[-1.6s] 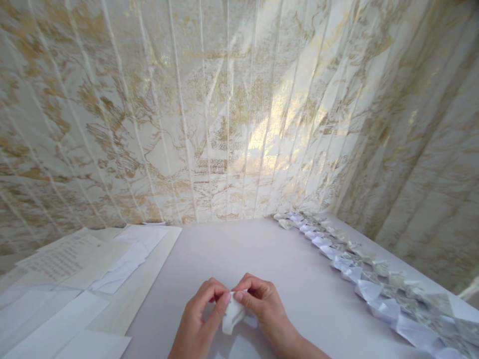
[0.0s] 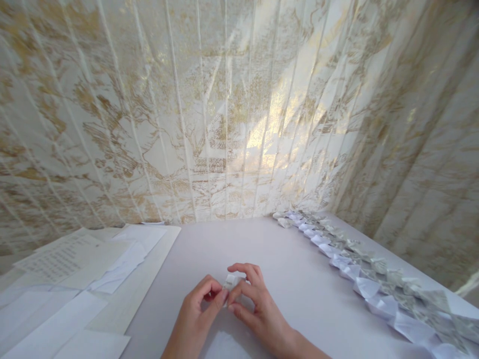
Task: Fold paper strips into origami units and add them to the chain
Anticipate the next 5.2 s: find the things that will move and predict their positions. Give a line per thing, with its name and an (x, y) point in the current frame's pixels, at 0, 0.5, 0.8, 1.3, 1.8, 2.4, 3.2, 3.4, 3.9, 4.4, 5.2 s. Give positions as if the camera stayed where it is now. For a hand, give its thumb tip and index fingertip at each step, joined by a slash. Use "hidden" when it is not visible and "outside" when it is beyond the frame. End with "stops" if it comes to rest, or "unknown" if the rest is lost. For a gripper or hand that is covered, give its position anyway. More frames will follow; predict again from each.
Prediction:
small folded printed paper (origami boat): (234, 285) (236, 301) (231, 300) (234, 306) (230, 293) (232, 295) (236, 301) (238, 303) (237, 302) (239, 295) (230, 291)
left hand: (227, 289)/(224, 307) (224, 283)/(230, 287) (228, 289)/(228, 285) (233, 298)/(229, 290) (226, 288)/(224, 282) (234, 296)/(228, 308) (235, 295)/(228, 318) (234, 294)/(230, 316) (233, 293)/(230, 318) (238, 302)/(237, 317) (227, 287)/(224, 308)
right hand: (232, 305)/(228, 309) (245, 300)/(236, 306) (250, 305)/(227, 309) (235, 287)/(237, 287) (237, 286)/(236, 284) (239, 283)/(240, 294) (236, 286)/(242, 302) (238, 281)/(245, 301) (239, 279)/(243, 299) (242, 275)/(248, 296) (234, 289)/(233, 294)

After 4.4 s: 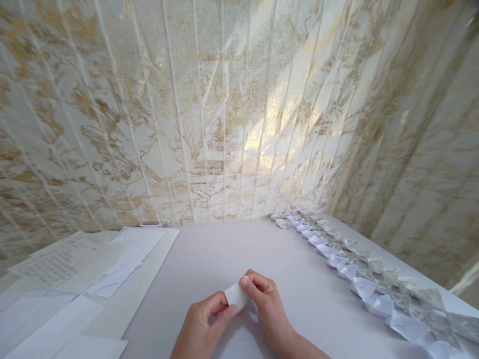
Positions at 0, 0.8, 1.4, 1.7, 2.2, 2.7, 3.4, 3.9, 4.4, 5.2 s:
small folded printed paper (origami boat): (237, 296) (228, 293) (228, 315) (230, 321) (229, 321) (225, 320) (225, 318) (226, 317) (224, 318) (223, 314)
left hand: (237, 304)/(235, 318) (226, 288)/(222, 310) (201, 330)/(228, 305) (218, 331)/(226, 317) (219, 339)/(219, 327) (211, 317)/(213, 324) (210, 308)/(212, 319) (206, 312)/(222, 305) (205, 313)/(223, 305) (204, 329)/(228, 299)
right hand: (241, 277)/(246, 298) (232, 290)/(231, 295) (248, 306)/(234, 307) (251, 329)/(226, 315) (236, 333)/(226, 316) (238, 306)/(233, 315) (231, 301)/(233, 306) (241, 302)/(234, 303) (236, 309)/(228, 300) (233, 314)/(228, 301)

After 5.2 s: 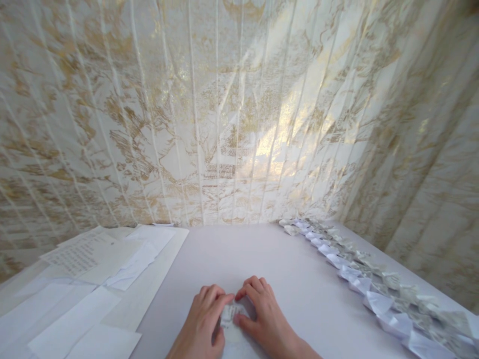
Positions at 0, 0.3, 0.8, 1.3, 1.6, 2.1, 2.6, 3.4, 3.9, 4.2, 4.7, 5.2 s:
small folded printed paper (origami boat): (231, 316) (237, 308) (229, 315) (230, 313) (229, 313) (230, 314) (229, 314) (233, 309) (227, 304) (231, 308) (229, 314) (240, 314)
left hand: (213, 329)/(236, 302) (230, 304)/(233, 306) (215, 328)/(226, 322) (221, 316)/(218, 323) (217, 314)/(219, 321) (210, 318)/(224, 310) (223, 320)/(229, 318) (227, 305)/(228, 296) (231, 303)/(225, 298) (238, 311)/(230, 303) (238, 314)/(233, 335) (232, 328)/(238, 307)
right hand: (241, 317)/(237, 304) (230, 324)/(235, 313) (239, 313)/(239, 320) (242, 315)/(243, 317) (239, 311)/(241, 316) (252, 317)/(231, 310) (237, 319)/(227, 314) (241, 301)/(226, 299) (235, 301)/(227, 301) (229, 302)/(233, 309) (232, 306)/(238, 316) (237, 294)/(240, 307)

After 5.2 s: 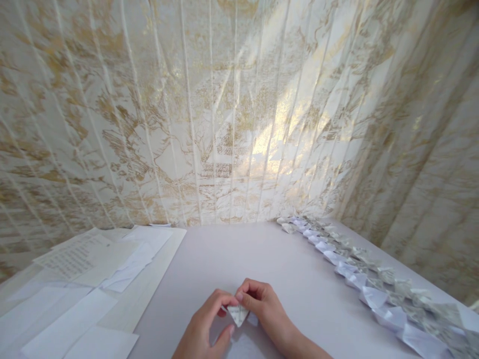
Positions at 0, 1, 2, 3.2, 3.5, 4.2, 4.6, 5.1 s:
small folded printed paper (origami boat): (237, 313) (230, 300) (229, 308) (231, 300) (222, 300) (225, 311) (226, 313) (229, 309)
left hand: (230, 327)/(236, 306) (225, 306)/(221, 314) (225, 303)/(218, 316) (226, 303)/(228, 313) (230, 301)/(234, 301) (230, 301)/(227, 319) (232, 304)/(227, 324) (235, 307)/(232, 325)
right hand: (235, 293)/(238, 305) (232, 306)/(230, 308) (234, 304)/(243, 306) (232, 296)/(238, 307) (233, 322)/(223, 307) (227, 325)/(227, 323) (228, 306)/(239, 311) (229, 301)/(237, 301)

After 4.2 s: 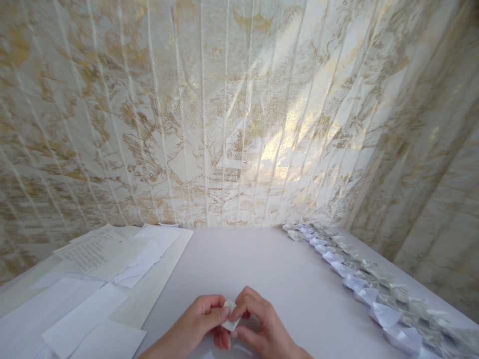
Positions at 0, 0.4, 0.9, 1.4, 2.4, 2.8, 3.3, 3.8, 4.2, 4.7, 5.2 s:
small folded printed paper (origami boat): (230, 315) (231, 317) (234, 313) (235, 315) (233, 314) (232, 304) (233, 293) (236, 303) (232, 311) stops
left hand: (235, 305)/(232, 323) (237, 308)/(232, 329) (240, 312)/(237, 330) (240, 311)/(235, 331) (230, 310)/(227, 320) (226, 298)/(226, 304) (220, 291)/(218, 297) (231, 311)/(230, 296) (231, 309)/(229, 322) (229, 297)/(230, 313) (227, 299)/(227, 314)
right hand: (232, 329)/(232, 327) (234, 310)/(243, 317) (234, 306)/(242, 306) (236, 306)/(239, 308) (237, 310)/(236, 315) (239, 303)/(241, 313) (248, 285)/(249, 295) (239, 306)/(239, 295) (236, 312)/(234, 318) (237, 308)/(233, 314) (246, 306)/(238, 298)

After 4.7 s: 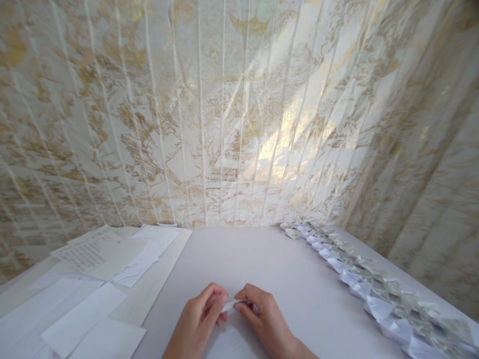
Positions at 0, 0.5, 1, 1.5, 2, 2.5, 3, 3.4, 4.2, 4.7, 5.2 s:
small folded printed paper (origami boat): (231, 304) (232, 305) (231, 310) (230, 310) (234, 304) (230, 301) (232, 304) (232, 307) (227, 308) (278, 250) (298, 240)
left hand: (228, 293)/(229, 309) (226, 295)/(226, 310) (223, 303)/(227, 309) (218, 301)/(225, 304) (220, 309)/(226, 301) (215, 306)/(222, 298) (217, 310)/(225, 298) (216, 313)/(228, 298) (209, 311)/(219, 289) (226, 306)/(228, 300) (223, 313)/(230, 310)
right hand: (236, 304)/(231, 310) (245, 302)/(236, 294) (247, 314)/(233, 292) (248, 309)/(236, 293) (251, 303)/(240, 290) (246, 309)/(236, 291) (249, 306)/(237, 290) (249, 307)/(235, 288) (243, 307)/(234, 294) (283, 252)/(278, 254) (297, 238)/(298, 234)

